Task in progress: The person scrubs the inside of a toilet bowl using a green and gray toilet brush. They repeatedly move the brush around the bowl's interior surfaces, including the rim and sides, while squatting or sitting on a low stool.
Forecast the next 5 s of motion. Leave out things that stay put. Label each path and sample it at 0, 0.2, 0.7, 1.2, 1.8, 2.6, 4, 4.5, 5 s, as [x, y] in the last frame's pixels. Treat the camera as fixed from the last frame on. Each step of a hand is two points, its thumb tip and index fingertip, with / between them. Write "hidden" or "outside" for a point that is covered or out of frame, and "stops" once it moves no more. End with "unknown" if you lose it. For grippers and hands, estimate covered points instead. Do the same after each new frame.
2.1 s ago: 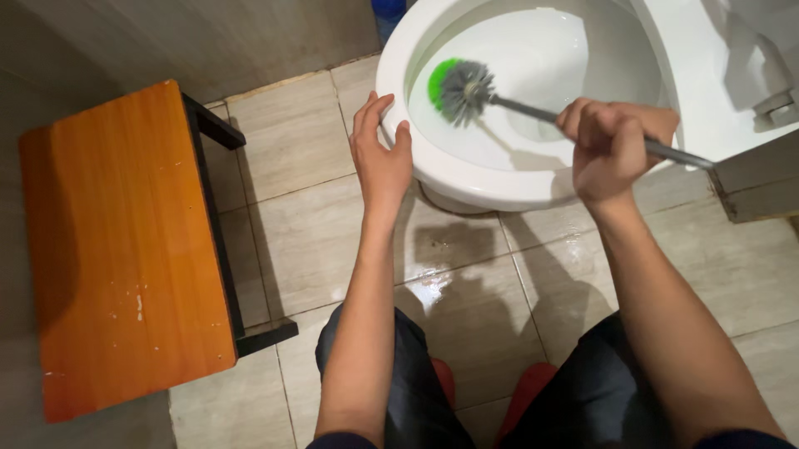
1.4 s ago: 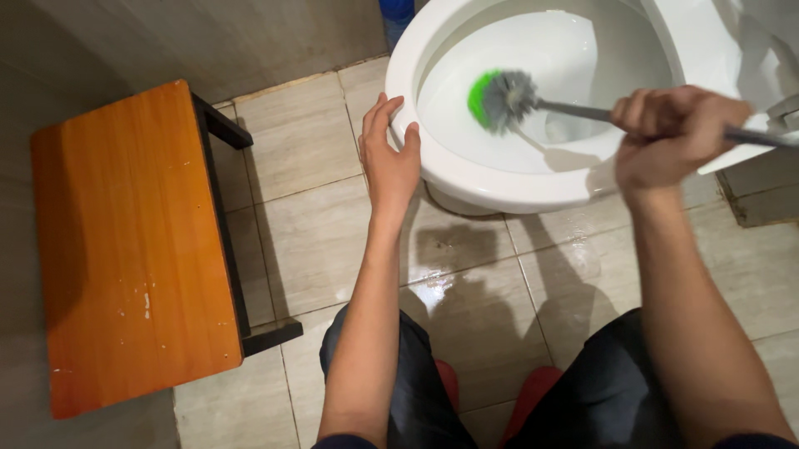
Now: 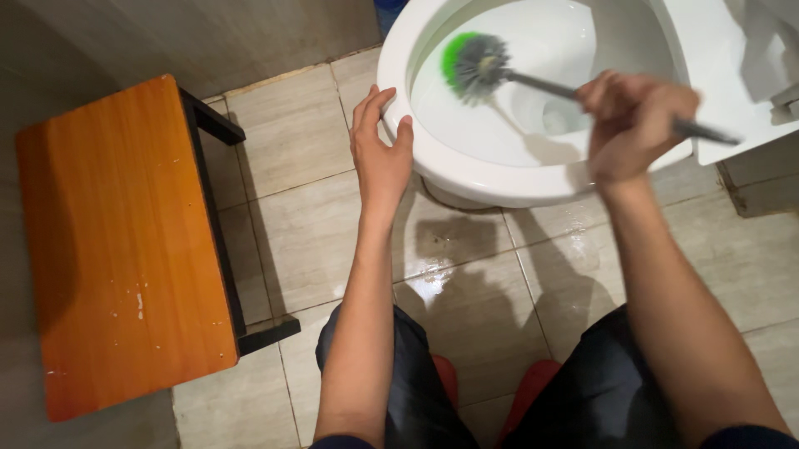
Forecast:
green and gray toilet brush: [562, 91] [598, 111] [599, 98] [608, 95] [616, 107] [557, 101] [564, 126] [562, 118] [567, 124]
right hand: [684, 73]/[629, 100] [732, 68]/[685, 127] [716, 51]/[684, 98] [690, 66]/[679, 125] [760, 65]/[704, 111] [646, 91]/[628, 140] [677, 123]/[634, 142] [680, 98]/[645, 139] [674, 104]/[637, 142]

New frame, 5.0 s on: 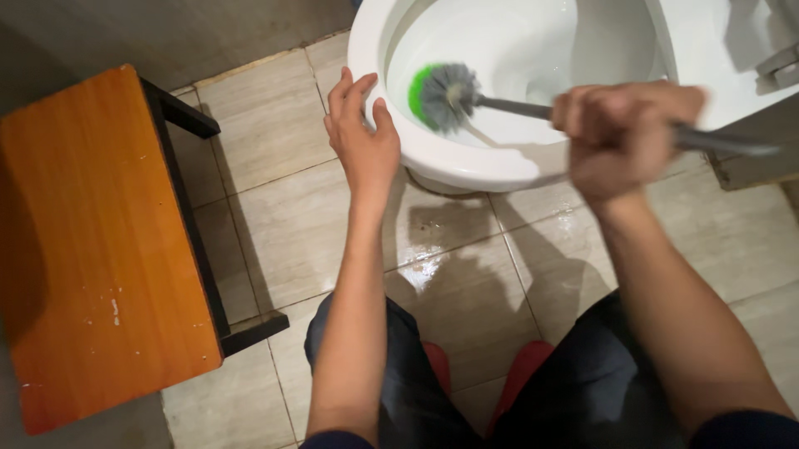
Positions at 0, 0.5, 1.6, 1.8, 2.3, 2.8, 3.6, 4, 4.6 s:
green and gray toilet brush: [544, 112] hidden [548, 84] [481, 59] [527, 145] [524, 153] [568, 68] [468, 131] [523, 71]
left hand: [379, 108]/[374, 79] [371, 113]/[368, 83] [371, 113]/[356, 84] [365, 110]/[348, 83] [534, 144]/[536, 117] [556, 166]/[561, 155] [360, 108]/[325, 76] [361, 110]/[334, 78] [372, 117]/[347, 84]

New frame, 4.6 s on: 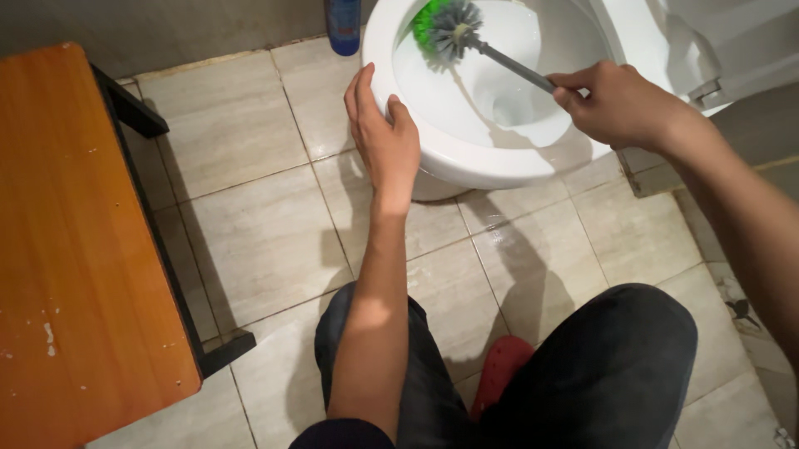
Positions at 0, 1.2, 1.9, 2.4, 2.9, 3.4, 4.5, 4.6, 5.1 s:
green and gray toilet brush: [524, 72] [561, 127] [609, 87] [597, 121] [572, 136] [574, 122] [566, 109] [575, 109] [564, 104]
left hand: [391, 99]/[368, 64] [555, 136]/[550, 111] [432, 86]/[425, 53] [368, 102]/[374, 65] [372, 105]/[382, 73] [374, 100]/[387, 69] stops
right hand: [557, 94]/[549, 83] [610, 103]/[560, 109] [705, 49]/[686, 93] [715, 101]/[685, 149] [715, 123]/[680, 168] [700, 121]/[667, 164] [703, 111]/[659, 149] [722, 96]/[673, 137] [702, 99]/[655, 142]

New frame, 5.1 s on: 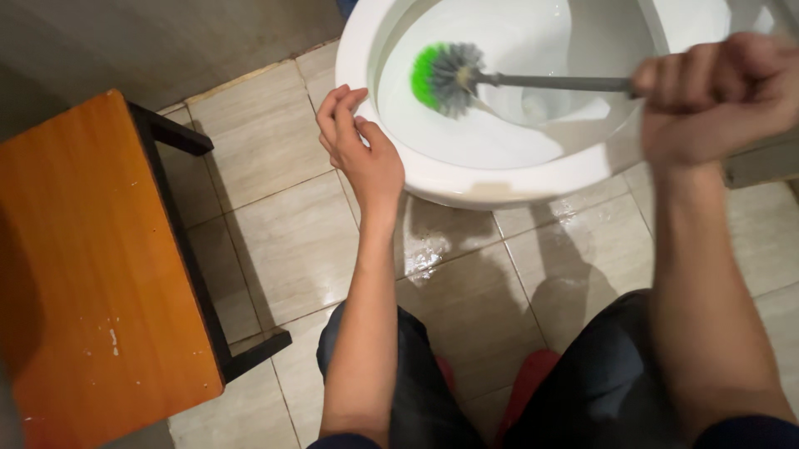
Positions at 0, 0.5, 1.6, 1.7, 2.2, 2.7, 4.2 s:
green and gray toilet brush: [584, 84] [583, 81] [566, 84] [575, 114] [573, 103] [585, 95] [519, 134]
left hand: [362, 124]/[365, 90] [362, 123]/[364, 91] [358, 124]/[359, 92] [358, 124]/[358, 91] [359, 124]/[357, 90] [364, 126]/[358, 96] [540, 149]/[502, 92]
right hand: [797, 44]/[728, 112] [786, 34]/[723, 110] [751, 19]/[708, 100] [755, 49]/[719, 125] outside/[757, 98] outside/[778, 90] [589, 161]/[560, 134]

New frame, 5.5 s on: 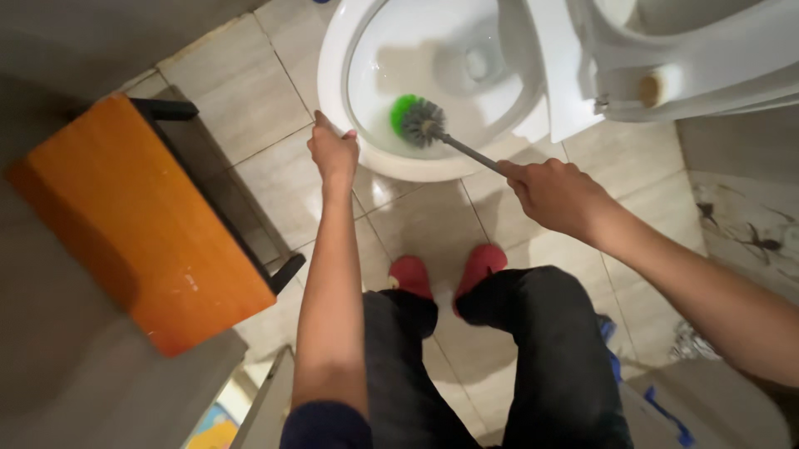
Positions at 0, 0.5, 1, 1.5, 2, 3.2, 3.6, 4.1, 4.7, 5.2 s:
green and gray toilet brush: [481, 158] [483, 181] [470, 175] [401, 144] [386, 115] [432, 117] [389, 113] [373, 130] [343, 122] [318, 115]
left hand: [353, 139]/[320, 117] [351, 137]/[336, 118] [362, 160]/[332, 112] [345, 148]/[312, 100] [335, 147]/[306, 104] [334, 132]/[301, 97] [312, 112]/[303, 89] [308, 63]/[312, 3] [303, 60]/[307, 9] [306, 66]/[310, 12]
right hand: [521, 187]/[504, 168] [522, 220]/[511, 189] [500, 222]/[496, 202] [414, 189]/[416, 180] [394, 158]/[386, 162] [408, 149]/[407, 152] [360, 141]/[357, 141] [336, 145]/[318, 140] [306, 148]/[288, 144] [297, 147]/[291, 157]

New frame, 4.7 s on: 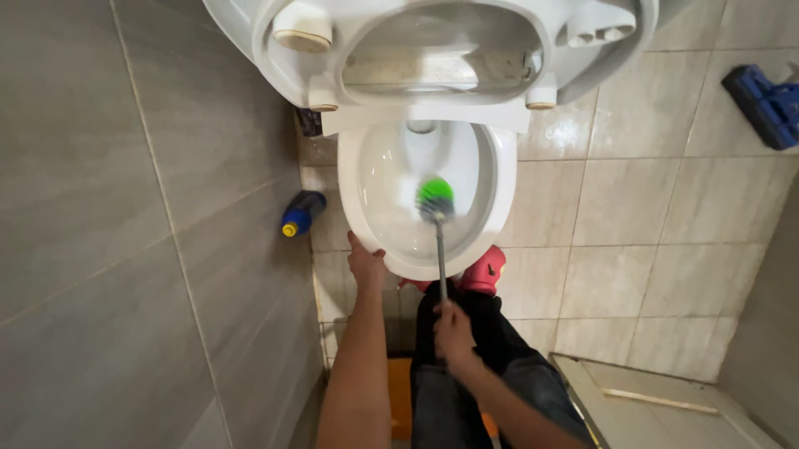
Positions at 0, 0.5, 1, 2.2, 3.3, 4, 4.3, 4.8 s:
green and gray toilet brush: [441, 259] [426, 273] [418, 266] [394, 254] [407, 237] [396, 227] [438, 282] [411, 249]
left hand: [380, 254]/[349, 230] [383, 252]/[350, 228] [378, 249]/[350, 223] [385, 251]/[357, 233] [383, 251]/[343, 221] [385, 252]/[342, 224] [374, 257]/[336, 227] [410, 253]/[410, 237]
right hand: [447, 300]/[437, 308] [444, 306]/[444, 308] [437, 310]/[437, 306] [397, 298]/[396, 310] [416, 288]/[420, 264] [414, 273]/[413, 249] [455, 332]/[454, 297] [435, 276]/[418, 253]

